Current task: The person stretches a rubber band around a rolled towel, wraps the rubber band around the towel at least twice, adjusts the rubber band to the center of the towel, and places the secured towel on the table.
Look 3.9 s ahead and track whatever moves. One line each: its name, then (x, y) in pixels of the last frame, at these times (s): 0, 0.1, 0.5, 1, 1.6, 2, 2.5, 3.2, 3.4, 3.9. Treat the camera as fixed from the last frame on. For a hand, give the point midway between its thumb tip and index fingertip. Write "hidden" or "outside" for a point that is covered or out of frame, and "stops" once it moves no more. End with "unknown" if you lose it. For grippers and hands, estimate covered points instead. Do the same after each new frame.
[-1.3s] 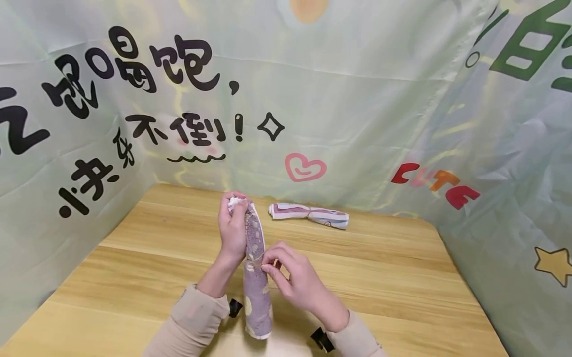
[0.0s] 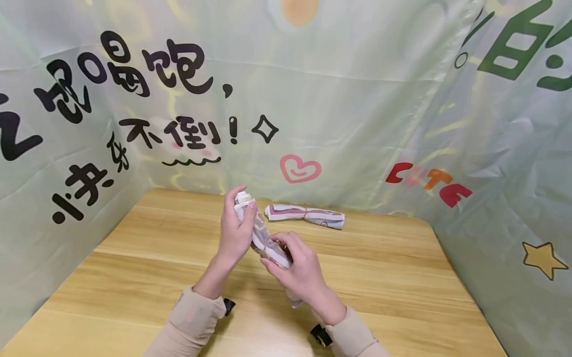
purple patterned rolled towel: (266, 248) (266, 253) (265, 262) (257, 269) (260, 264) (250, 264) (248, 263) (259, 244) (268, 234) (300, 248)
thin tan rubber band: (264, 250) (261, 251) (262, 258) (257, 261) (259, 257) (252, 261) (249, 260) (258, 244) (273, 240) (303, 250)
left hand: (255, 195) (253, 196) (261, 199) (252, 201) (247, 201) (242, 199) (239, 199) (229, 193) (242, 196) (277, 236)
right hand: (271, 251) (270, 252) (273, 254) (266, 259) (266, 256) (260, 266) (259, 265) (271, 254) (291, 250) (332, 258)

